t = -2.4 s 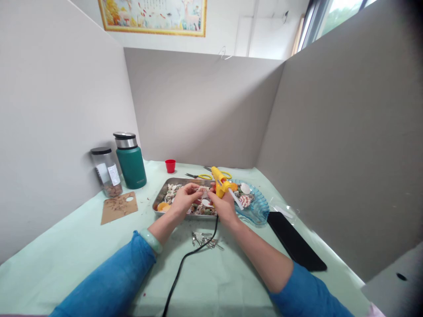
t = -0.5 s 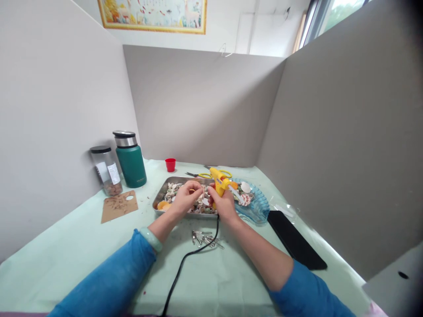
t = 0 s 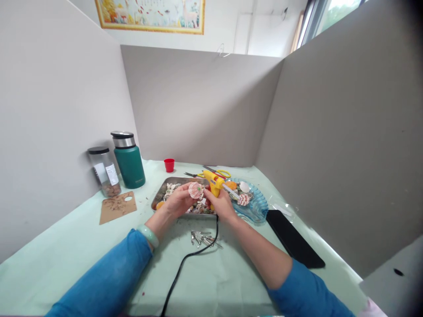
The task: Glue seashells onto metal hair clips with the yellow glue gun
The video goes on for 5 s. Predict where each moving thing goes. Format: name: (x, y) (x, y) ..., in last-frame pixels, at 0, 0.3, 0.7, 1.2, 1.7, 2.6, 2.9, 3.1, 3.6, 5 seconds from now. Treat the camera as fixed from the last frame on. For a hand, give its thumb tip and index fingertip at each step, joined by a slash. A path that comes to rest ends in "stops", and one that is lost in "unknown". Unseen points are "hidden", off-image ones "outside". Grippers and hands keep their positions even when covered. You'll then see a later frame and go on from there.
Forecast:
yellow glue gun: (215, 182) (219, 180) (197, 210) (206, 205) (218, 184) stops
pink and white scallop shell: (196, 190) (196, 190) (197, 185) (233, 187) (240, 202) stops
left hand: (197, 191)/(199, 188) (198, 190)/(200, 188) (197, 183)/(196, 184) (237, 187)/(235, 184) (202, 180)/(205, 180) (187, 192)/(193, 190) (185, 190)/(191, 188) (179, 192)/(183, 193) (175, 198)/(179, 197) (200, 191)/(201, 189)
right hand: (204, 189)/(206, 188) (208, 187)/(210, 184) (194, 217)/(193, 204) (199, 213)/(202, 196) (209, 192)/(211, 185) (210, 187)/(212, 185) (210, 187)/(212, 185) (210, 187)/(211, 185) (210, 187)/(211, 185) (206, 190)/(209, 184)

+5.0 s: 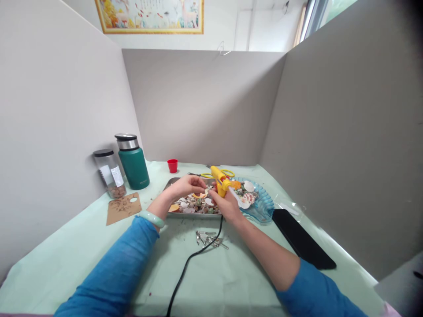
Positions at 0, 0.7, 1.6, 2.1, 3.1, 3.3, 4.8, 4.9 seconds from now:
orange scallop shell: (199, 195) (201, 194) (207, 189) (203, 187) (195, 184) (195, 184) (207, 192) (204, 188)
right hand: (210, 190)/(213, 184) (212, 189)/(215, 183) (213, 187)/(216, 182) (211, 189)/(212, 186) (208, 192)/(208, 200) (207, 193)/(208, 201) (214, 187)/(215, 189) (213, 187)/(213, 189)

